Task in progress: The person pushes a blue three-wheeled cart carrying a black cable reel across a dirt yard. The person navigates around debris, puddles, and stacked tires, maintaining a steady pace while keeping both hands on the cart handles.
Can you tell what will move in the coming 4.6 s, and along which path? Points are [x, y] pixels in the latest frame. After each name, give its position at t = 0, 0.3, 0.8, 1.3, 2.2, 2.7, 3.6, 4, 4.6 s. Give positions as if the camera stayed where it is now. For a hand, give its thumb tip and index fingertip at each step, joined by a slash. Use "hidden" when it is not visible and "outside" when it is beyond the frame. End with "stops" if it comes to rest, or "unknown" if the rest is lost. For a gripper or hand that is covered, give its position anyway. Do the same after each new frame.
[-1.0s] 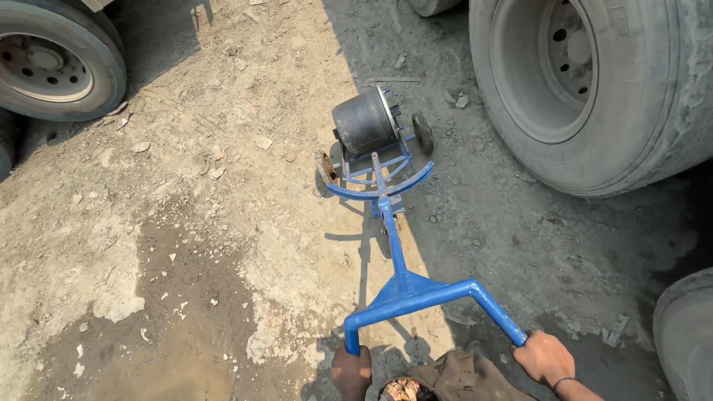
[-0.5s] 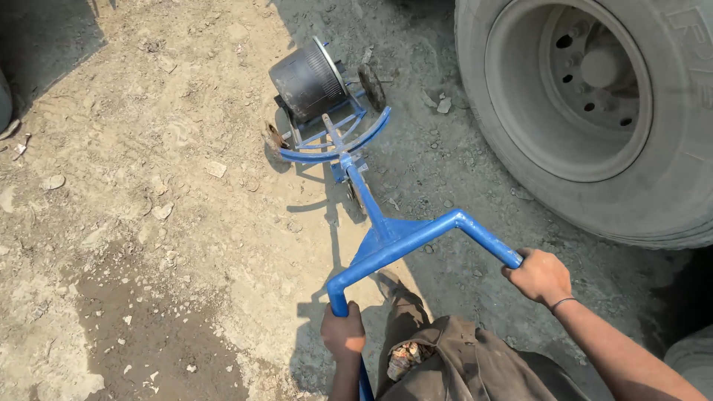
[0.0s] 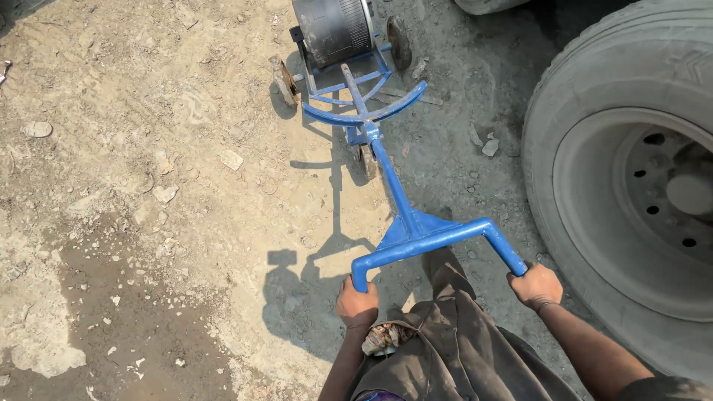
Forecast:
blue three-wheeled cart with black reel: [372, 134] [375, 116] [376, 131] [375, 148] [397, 148] [379, 148] [372, 129] [363, 149] [375, 159]
left hand: [366, 280]/[357, 279] [352, 273]/[344, 276] [358, 271]/[350, 275] [360, 284]/[352, 289] [357, 291]/[349, 293] [351, 284]/[344, 287] [343, 271]/[335, 278] [339, 276]/[330, 279] [331, 281]/[321, 286]
right hand: [511, 275]/[520, 272] [499, 271]/[510, 271] [509, 261]/[518, 256] [511, 280]/[521, 278] [520, 296]/[524, 288] [514, 278]/[516, 274] [507, 270]/[510, 263] [497, 271]/[500, 264] [493, 270]/[494, 260]

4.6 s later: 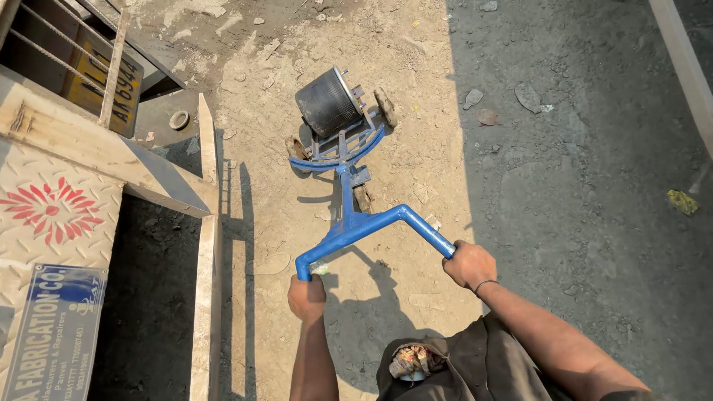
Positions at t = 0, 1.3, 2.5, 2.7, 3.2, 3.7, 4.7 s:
blue three-wheeled cart with black reel: [344, 172] [325, 137] [335, 155] [334, 153] [351, 180] [348, 165] [361, 163]
left hand: [314, 275]/[307, 280] [319, 255]/[313, 257] [324, 276]/[317, 278] [323, 272]/[315, 275] [336, 278]/[327, 281] [359, 276]/[345, 272] [377, 276]/[364, 273]
right hand: [449, 261]/[455, 255] [447, 236]/[449, 233] [448, 261]/[452, 258] [452, 258]/[457, 254] [489, 273]/[498, 269] [500, 266]/[509, 262] [525, 256]/[537, 250]

